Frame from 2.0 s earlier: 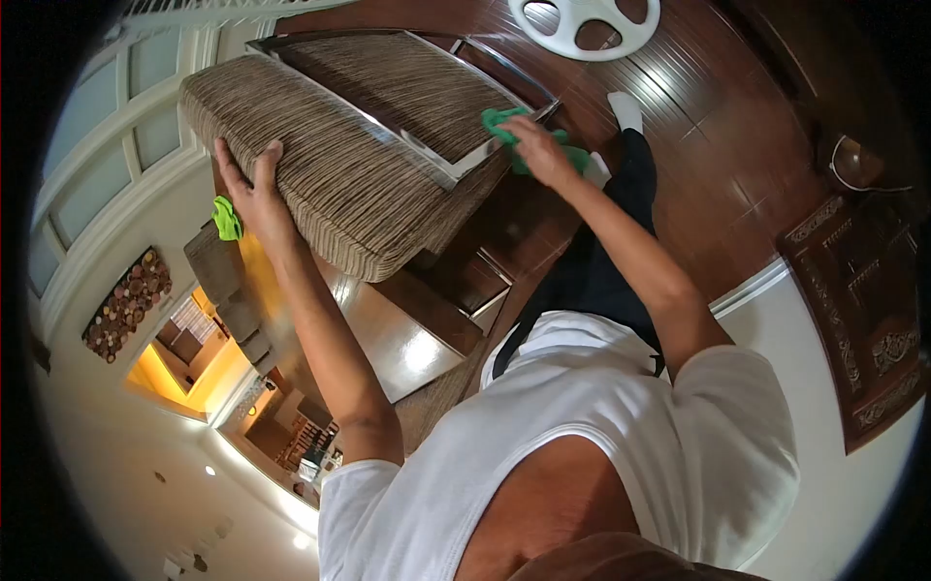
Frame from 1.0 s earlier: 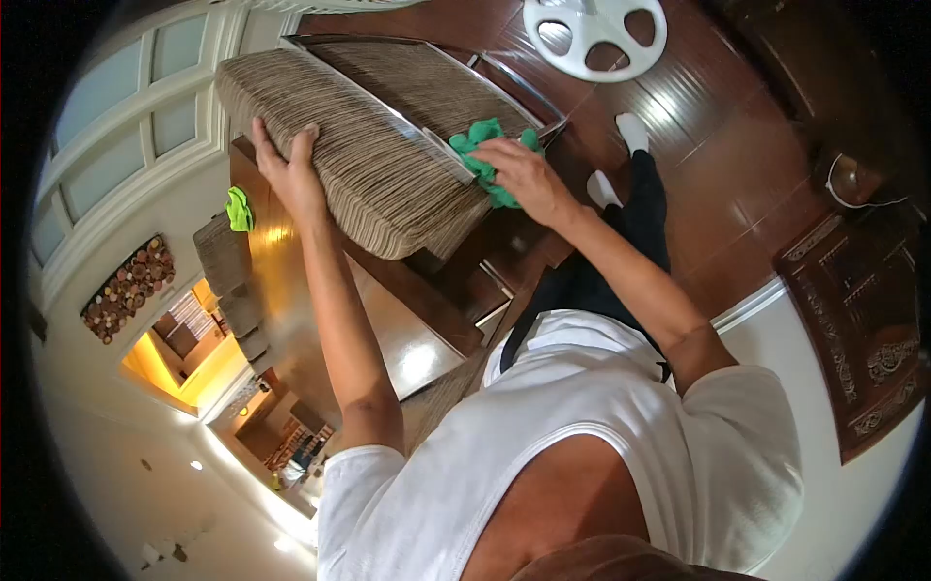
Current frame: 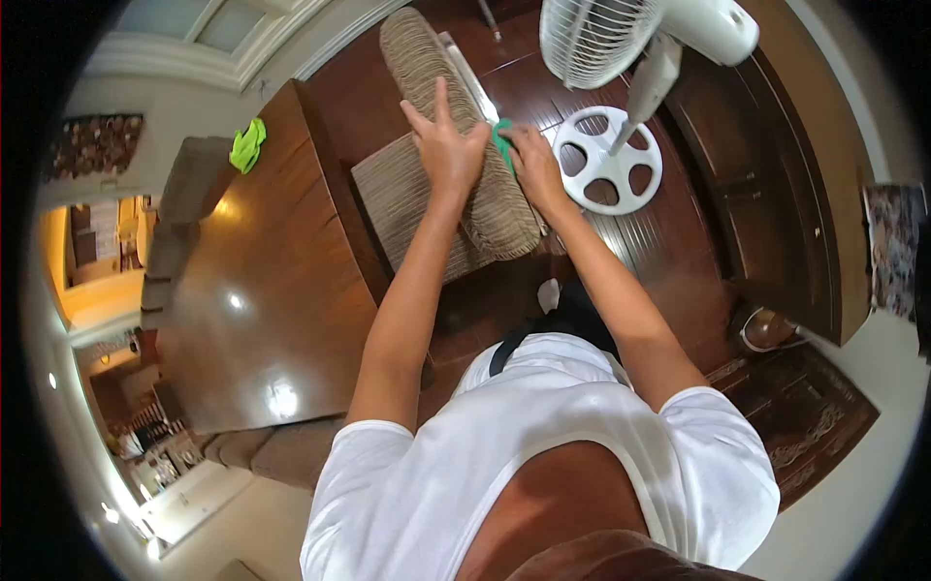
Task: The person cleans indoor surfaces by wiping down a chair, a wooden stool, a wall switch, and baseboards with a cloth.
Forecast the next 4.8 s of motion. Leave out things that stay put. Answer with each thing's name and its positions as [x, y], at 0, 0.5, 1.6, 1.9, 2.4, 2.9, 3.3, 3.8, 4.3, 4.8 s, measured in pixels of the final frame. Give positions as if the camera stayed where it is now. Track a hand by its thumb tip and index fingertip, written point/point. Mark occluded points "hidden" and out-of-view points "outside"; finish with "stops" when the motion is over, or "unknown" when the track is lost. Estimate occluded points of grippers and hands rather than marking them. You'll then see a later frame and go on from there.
green cleaning cloth: [503, 144] hidden [653, 398] [666, 397] [737, 426] [762, 413] [791, 412] [797, 409] [807, 417] [805, 395]
left hand: [485, 123]/[438, 80] [463, 117]/[418, 72] [489, 111]/[443, 70] [489, 115]/[449, 74] [709, 407]/[737, 384] [752, 384]/[753, 374] [799, 434]/[797, 429] [828, 413]/[835, 403] [865, 356]/[873, 347] [857, 349]/[861, 340]
right hand: [510, 149]/[504, 129] [430, 26]/[434, 23] [665, 383]/[668, 383] [676, 394]/[683, 391] [752, 423]/[748, 414] [775, 446]/[774, 442] [783, 434]/[774, 408] [802, 418]/[798, 415] [815, 426]/[809, 426] [812, 405]/[811, 403]

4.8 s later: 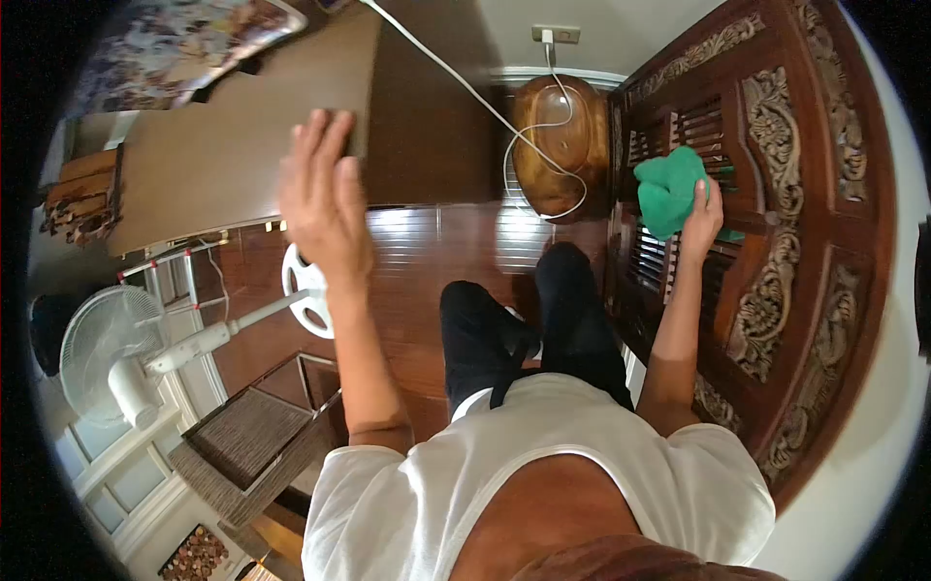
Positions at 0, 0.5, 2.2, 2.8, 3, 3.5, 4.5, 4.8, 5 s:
green cleaning cloth: [668, 190] [596, 152] hidden [575, 139] [568, 106] [568, 129] [605, 119] [611, 158] [613, 172]
left hand: [352, 152]/[343, 116] [361, 202]/[362, 158] unknown
right hand: [702, 179]/[701, 172] [635, 143]/[638, 135] unknown

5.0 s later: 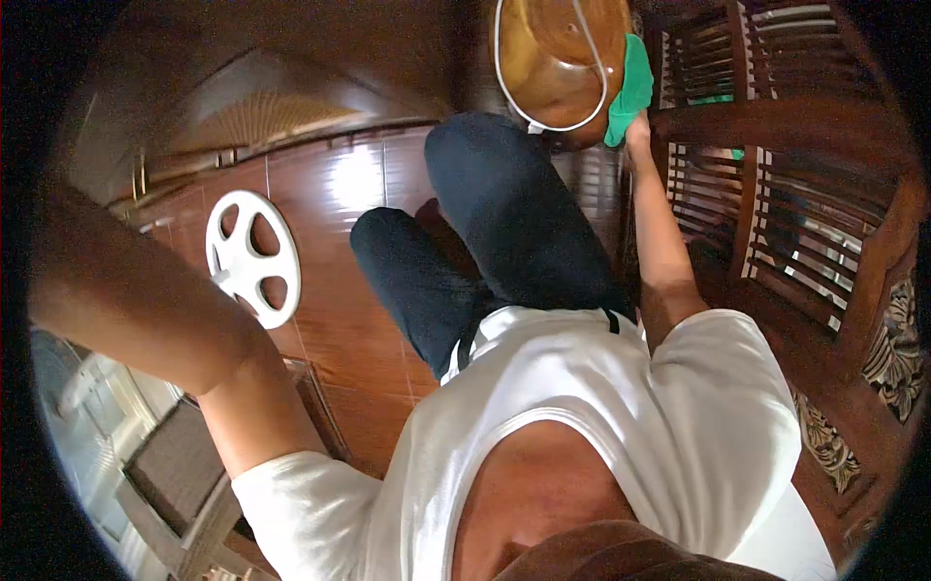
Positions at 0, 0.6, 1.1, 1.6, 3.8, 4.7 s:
green cleaning cloth: [631, 87] [584, 149] [589, 149] [606, 54] hidden [607, 140]
right hand: [631, 110]/[633, 98] [593, 135]/[570, 128] [600, 137]/[582, 128] [593, 63]/[619, 42] unknown

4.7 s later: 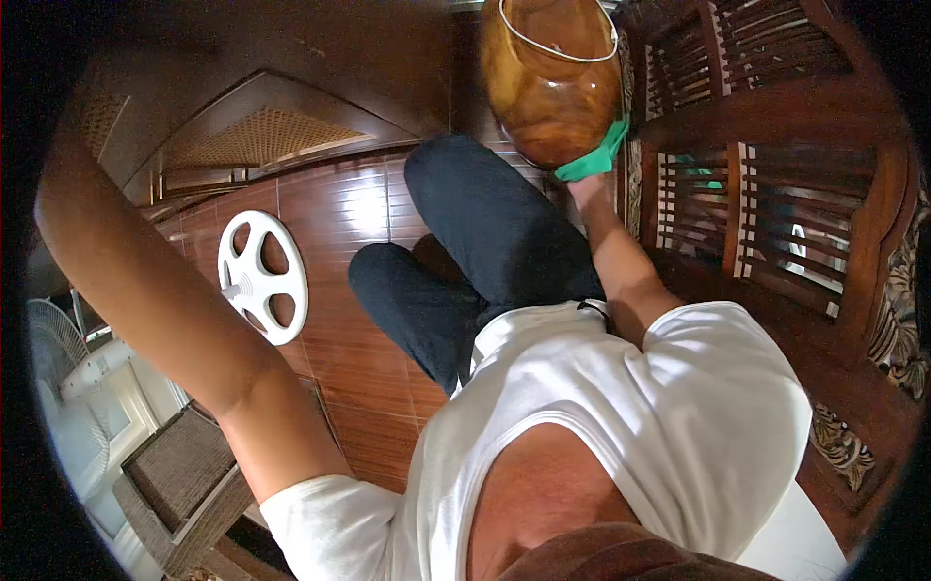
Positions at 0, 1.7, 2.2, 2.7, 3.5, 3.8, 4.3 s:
green cleaning cloth: [596, 155] hidden hidden [560, 101] [555, 92] stops
slatted wooden cabinet door: [720, 55] [720, 55] [720, 55] [720, 55] [746, 43] [739, 32] [733, 30]

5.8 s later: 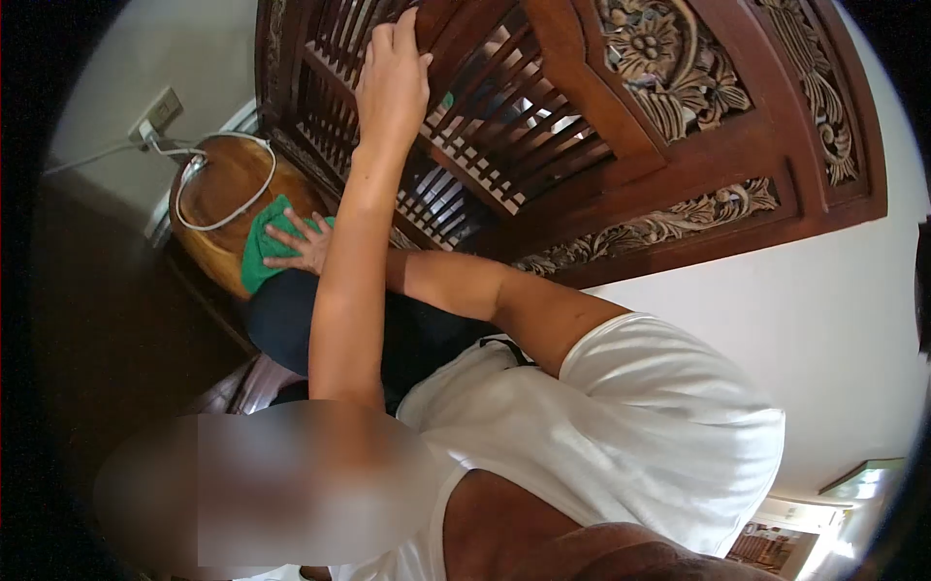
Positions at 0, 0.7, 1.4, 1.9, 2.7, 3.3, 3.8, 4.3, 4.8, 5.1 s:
green cleaning cloth: [274, 243] [273, 245] [282, 248] [282, 251] [298, 207] [322, 194] [334, 231] [304, 210] [265, 308] [245, 423]
slatted wooden cabinet door: [335, 73] [322, 72] outside stops
left hand: [426, 54]/[413, 14] [411, 71]/[403, 10] [546, 505]/[646, 439] [555, 552]/[577, 531] [184, 528]/[159, 537] [180, 445]/[132, 496] [179, 452]/[130, 509] unknown
right hand: [299, 280]/[267, 269] [296, 284]/[267, 267] [298, 262]/[265, 261] [305, 259]/[264, 259] [303, 199]/[318, 190] [317, 193]/[320, 197] [329, 225]/[331, 222] [335, 183]/[313, 180] [254, 280]/[214, 286] [228, 403]/[200, 402]

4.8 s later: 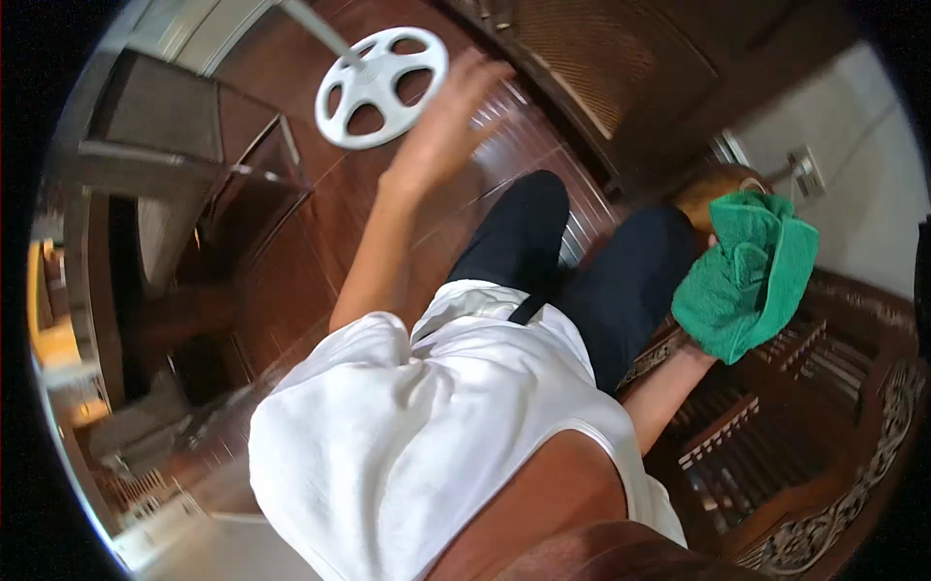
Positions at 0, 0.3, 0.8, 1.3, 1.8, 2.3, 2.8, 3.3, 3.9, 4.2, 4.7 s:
green cleaning cloth: [745, 276] [685, 208] [676, 222] outside hidden hidden outside outside outside outside outside
left hand: [511, 118]/[505, 74] [472, 212]/[466, 184] [457, 352]/[427, 362] [514, 484]/[485, 491] outside outside outside outside outside outside outside
right hand: [774, 286]/[767, 244] [730, 224]/[717, 185] [700, 221]/[699, 166] outside unknown

